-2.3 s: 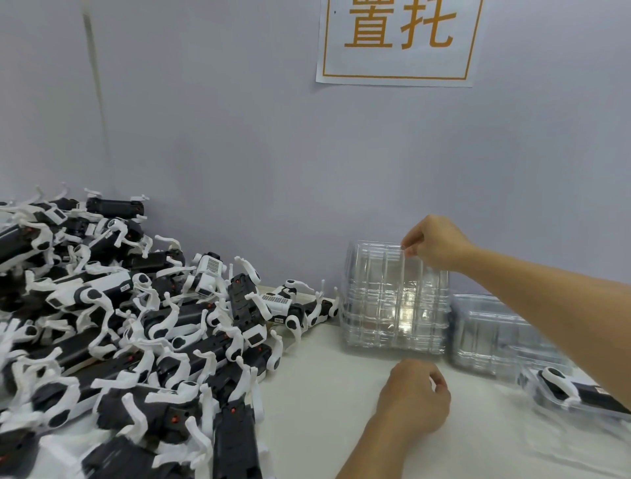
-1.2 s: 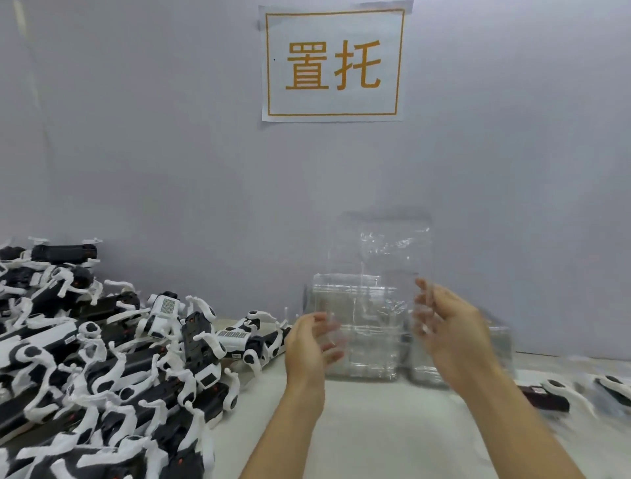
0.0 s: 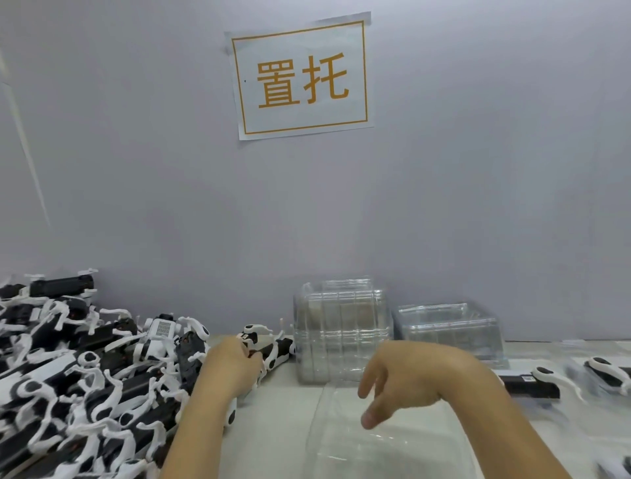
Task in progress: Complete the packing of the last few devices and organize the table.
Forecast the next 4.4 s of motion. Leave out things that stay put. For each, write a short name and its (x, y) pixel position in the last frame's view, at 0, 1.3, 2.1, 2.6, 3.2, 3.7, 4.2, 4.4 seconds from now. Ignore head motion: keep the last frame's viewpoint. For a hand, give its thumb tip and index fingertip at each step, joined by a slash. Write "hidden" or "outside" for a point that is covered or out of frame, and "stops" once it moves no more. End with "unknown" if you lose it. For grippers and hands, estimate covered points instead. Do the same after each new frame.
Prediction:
clear plastic blister tray: (386, 435) (386, 435) (386, 435) (386, 435) (386, 435) (381, 426) (354, 372) (354, 378)
black and white robot dog toy: (158, 339) (362, 305) (320, 291) (355, 295) (346, 331) (387, 324) (371, 304) (352, 353)
left hand: (254, 349)/(248, 364) (339, 311)/(351, 299) (274, 282)/(293, 286) (314, 277)/(326, 293) (328, 289)/(341, 307) (347, 394)/(352, 382) (309, 351)/(312, 331) (312, 349)/(317, 334)
right hand: (359, 429)/(358, 397) (346, 288)/(365, 271) (339, 303)/(356, 262) (378, 277)/(369, 292) (343, 346)/(338, 328) (385, 333)/(383, 319) (372, 321)/(370, 292) (363, 366)/(346, 340)

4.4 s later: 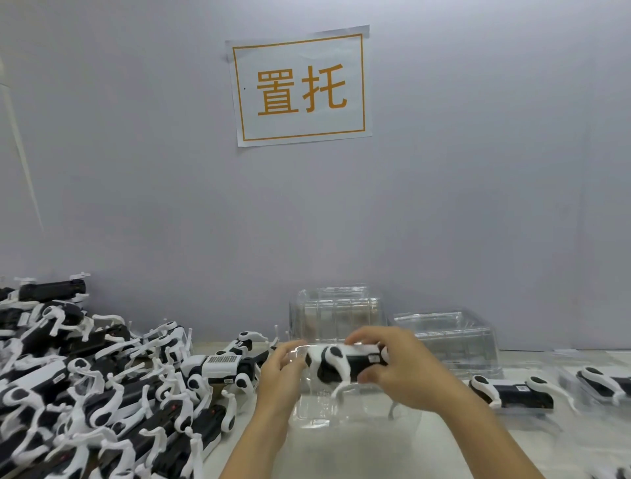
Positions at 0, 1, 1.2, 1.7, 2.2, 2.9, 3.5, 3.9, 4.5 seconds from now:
clear plastic blister tray: (350, 387) (353, 405) (354, 406) (356, 413) (356, 414) (354, 419) (355, 417) (359, 420) (358, 414)
black and white robot dog toy: (347, 361) (353, 381) (353, 385) (351, 393) (351, 397) (348, 407) (350, 403) (352, 406) (357, 400)
left hand: (307, 357)/(313, 342) (316, 359)/(322, 363) (315, 363)/(318, 368) (316, 375)/(318, 383) (317, 392)/(316, 385) (310, 409)/(309, 392) (324, 377)/(324, 371) (339, 394)/(331, 389) (343, 395)/(333, 393)
right hand: (359, 374)/(342, 349) (351, 390)/(345, 364) (349, 391)/(342, 365) (349, 393)/(342, 369) (347, 396)/(340, 369) (348, 407)/(336, 380) (348, 404)/(339, 376) (348, 402)/(340, 377) (365, 390)/(367, 374)

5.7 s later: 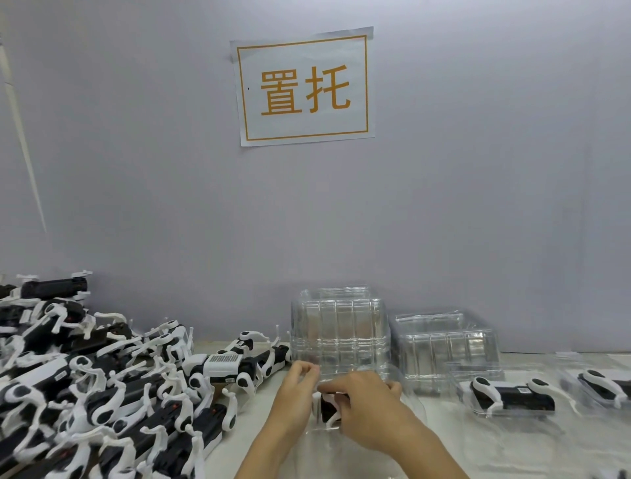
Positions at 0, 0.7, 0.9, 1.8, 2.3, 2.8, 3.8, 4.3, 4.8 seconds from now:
clear plastic blister tray: (360, 413) (359, 416) (359, 416) (359, 416) (359, 416) (359, 416) (345, 319) (348, 316) (350, 311)
black and white robot dog toy: (347, 405) (358, 402) (358, 404) (358, 403) (358, 403) (358, 404) (337, 307) (338, 304) (336, 311)
left hand: (316, 365)/(321, 375) (319, 376)/(325, 373) (317, 377)/(324, 373) (328, 387)/(333, 391) (332, 378)/(334, 380) (379, 445)/(364, 390) (364, 359)/(339, 305) (366, 352)/(338, 305) (366, 340)/(341, 296)
right hand: (342, 391)/(311, 385) (372, 383)/(366, 377) (373, 386)/(365, 380) (380, 370)/(370, 358) (380, 373)/(374, 361) (376, 366)/(366, 362) (406, 354)/(385, 352) (391, 368)/(372, 368) (390, 367)/(372, 369)

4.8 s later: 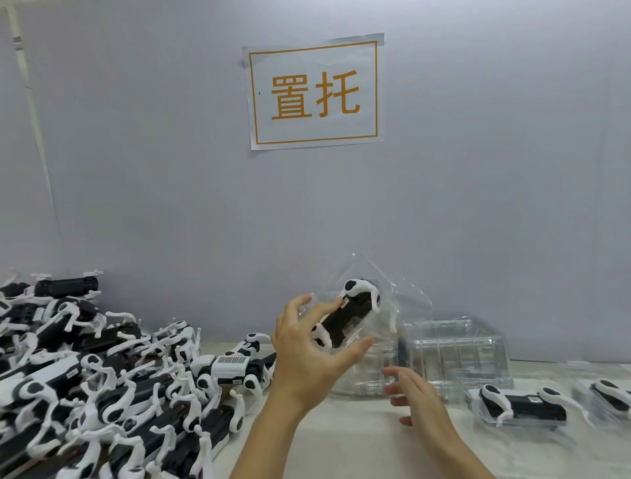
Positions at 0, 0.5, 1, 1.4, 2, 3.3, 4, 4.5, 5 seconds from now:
clear plastic blister tray: (360, 316) (345, 319) (337, 328) (303, 308) (302, 307) (349, 340) (364, 316) (371, 333) (376, 369)
black and white robot dog toy: (346, 315) (342, 309) (346, 317) (316, 301) (316, 302) (358, 328) (342, 318) (365, 323) (372, 362)
left hand: (376, 345)/(351, 301) (332, 307)/(339, 296) (303, 302)/(334, 304) (267, 302)/(304, 304) (263, 303)/(301, 307) (316, 311)/(340, 318) (366, 339)/(347, 305) (396, 381)/(368, 318) (392, 402)/(377, 339)
right hand: (398, 373)/(379, 374) (389, 327)/(377, 319) (362, 313)/(366, 304) (339, 340)/(335, 317) (338, 343)/(332, 329) (368, 303)/(374, 296) (427, 281)/(412, 271) (388, 310)/(404, 282) (390, 331)/(398, 320)

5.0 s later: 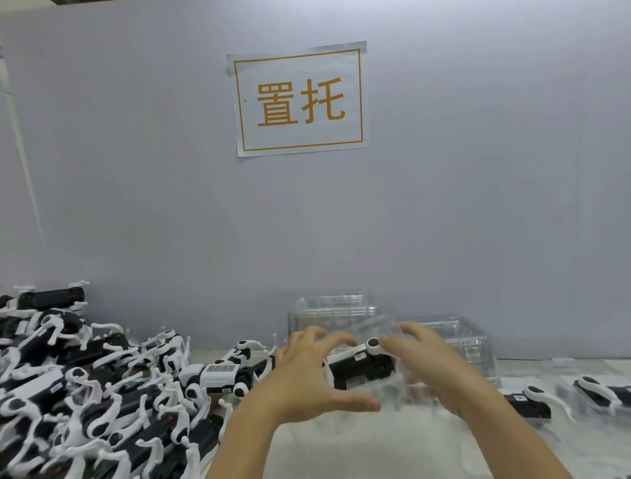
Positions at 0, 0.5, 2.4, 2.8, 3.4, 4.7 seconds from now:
clear plastic blister tray: (363, 373) (371, 382) hidden (518, 381) (525, 390) (523, 383)
black and white robot dog toy: (359, 366) (363, 369) hidden (510, 364) (497, 374) (515, 370)
left hand: (378, 406)/(363, 344) (327, 362)/(317, 382) unknown
right hand: (377, 335)/(385, 323) (389, 341)/(393, 337) (421, 270)/(410, 270) (420, 274)/(409, 274) (459, 272)/(445, 270) (450, 331)/(438, 322)

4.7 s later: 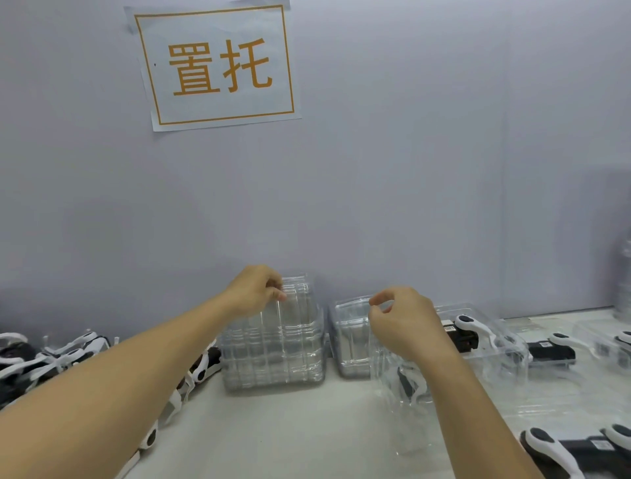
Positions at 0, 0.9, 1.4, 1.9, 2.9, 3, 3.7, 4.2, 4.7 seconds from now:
clear plastic blister tray: (273, 303) (269, 299) (258, 265) (256, 262) (267, 384) (270, 400) (282, 450) stops
left hand: (282, 295)/(277, 299) (276, 283)/(277, 285) (269, 250)/(271, 250) (291, 313)/(293, 295) (209, 339)/(208, 351) (179, 340)/(173, 342) (149, 394)/(166, 364) (160, 397)/(180, 365) (158, 400)/(173, 359)
right hand: (377, 306)/(368, 298) (375, 308)/(368, 301) (374, 309)/(368, 302) (307, 258)/(329, 248) (325, 377)/(331, 382) (328, 395)/(341, 392) (310, 389)/(336, 386) (305, 389)/(329, 374) (304, 388)/(324, 365)

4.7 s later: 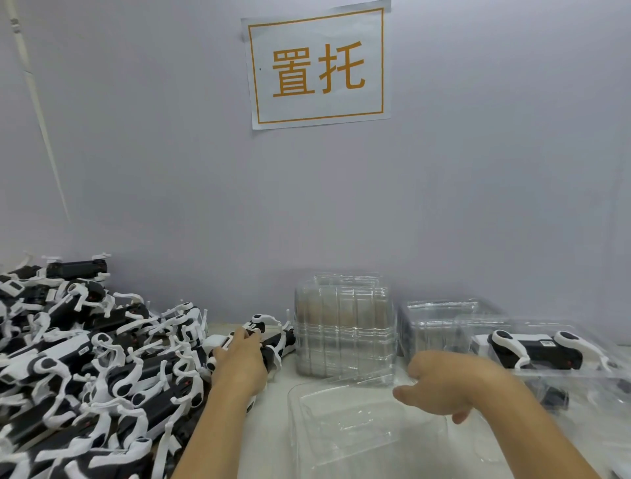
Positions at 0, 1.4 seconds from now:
black and white robot dog toy: (229, 351) (340, 340)
left hand: (249, 368)/(259, 334) (356, 315)/(352, 318)
right hand: (390, 378)/(405, 360) (352, 338)/(333, 294)

